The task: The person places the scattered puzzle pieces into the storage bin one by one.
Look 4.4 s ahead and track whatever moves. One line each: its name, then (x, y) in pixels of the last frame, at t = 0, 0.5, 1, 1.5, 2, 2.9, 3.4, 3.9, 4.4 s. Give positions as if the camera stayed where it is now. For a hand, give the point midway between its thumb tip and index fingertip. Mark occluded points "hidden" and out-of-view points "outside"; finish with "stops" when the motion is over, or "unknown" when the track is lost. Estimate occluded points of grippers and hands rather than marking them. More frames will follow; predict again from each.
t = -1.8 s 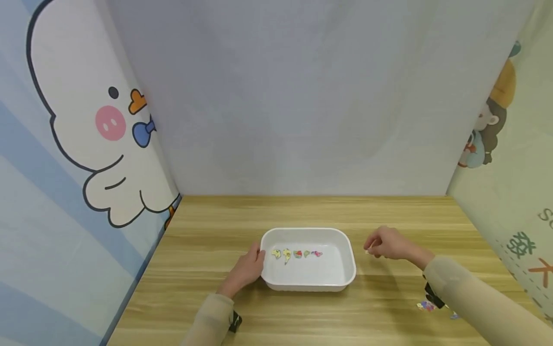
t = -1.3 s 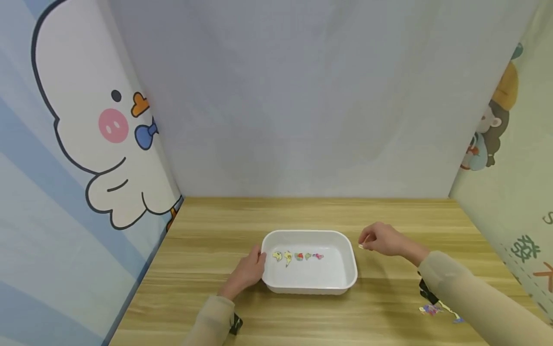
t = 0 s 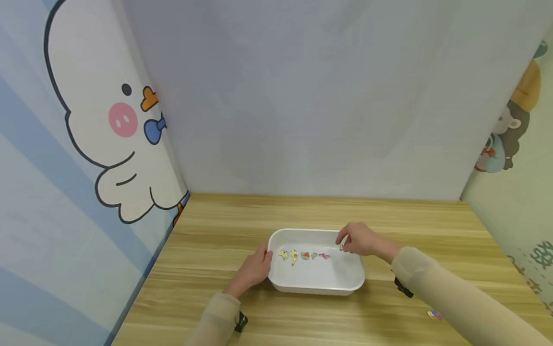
small pale yellow-green puzzle piece: (341, 248) (335, 252) stops
right hand: (334, 242) (329, 247) (329, 249) (327, 250) (327, 248) (331, 246) (354, 239) (372, 247) (396, 258)

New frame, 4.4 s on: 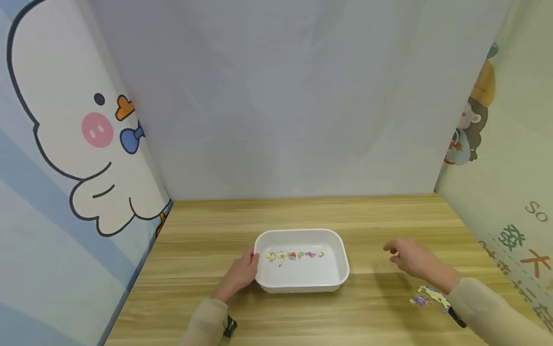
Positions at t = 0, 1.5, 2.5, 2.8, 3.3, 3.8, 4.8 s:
purple and pink puzzle piece: (420, 301) (418, 301) (418, 302) (413, 304) (408, 303) (399, 291) (375, 268)
right hand: (377, 251) (405, 294) (404, 295) (402, 299) (395, 292) (386, 281) (365, 260)

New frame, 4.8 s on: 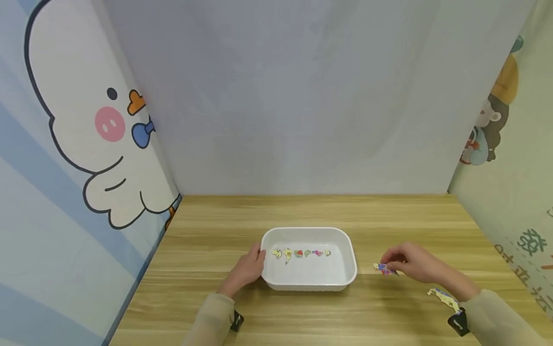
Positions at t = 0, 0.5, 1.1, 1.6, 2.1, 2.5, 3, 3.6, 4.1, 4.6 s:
purple and pink puzzle piece: (385, 269) (373, 264) (351, 257) (336, 256) (319, 256) (306, 259) (293, 265) (288, 270) (287, 274) (286, 276)
right hand: (374, 261) (362, 255) (343, 248) (330, 247) (315, 248) (300, 252) (291, 256) (286, 262) (284, 265) (283, 269)

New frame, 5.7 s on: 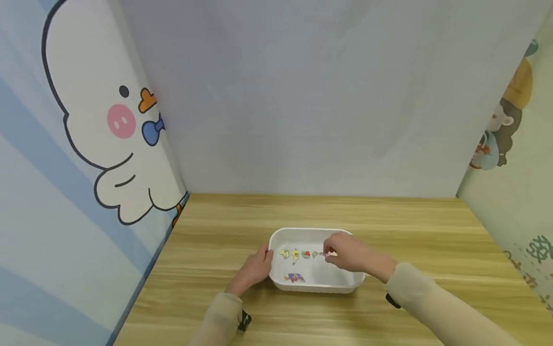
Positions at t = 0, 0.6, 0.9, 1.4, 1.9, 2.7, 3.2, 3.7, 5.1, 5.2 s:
long yellow and blue puzzle piece: (456, 307) (456, 307) (456, 307) (456, 307) (456, 307) (458, 306) (458, 307) (457, 308) (428, 294) (424, 290)
right hand: (319, 252) (353, 249) (362, 254) (380, 261) (400, 275) (438, 296) unknown

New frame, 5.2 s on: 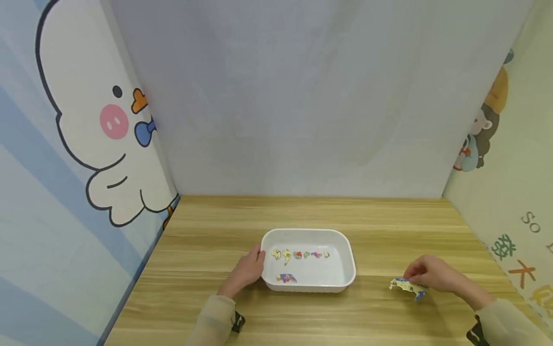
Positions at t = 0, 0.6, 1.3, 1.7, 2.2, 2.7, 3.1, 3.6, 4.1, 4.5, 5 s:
long yellow and blue puzzle piece: (409, 286) (386, 266) (358, 254) (341, 252) (333, 255) (324, 267) (322, 271) (320, 275) stops
right hand: (396, 274) (374, 256) (348, 244) (333, 241) (325, 245) (317, 255) (316, 259) stops

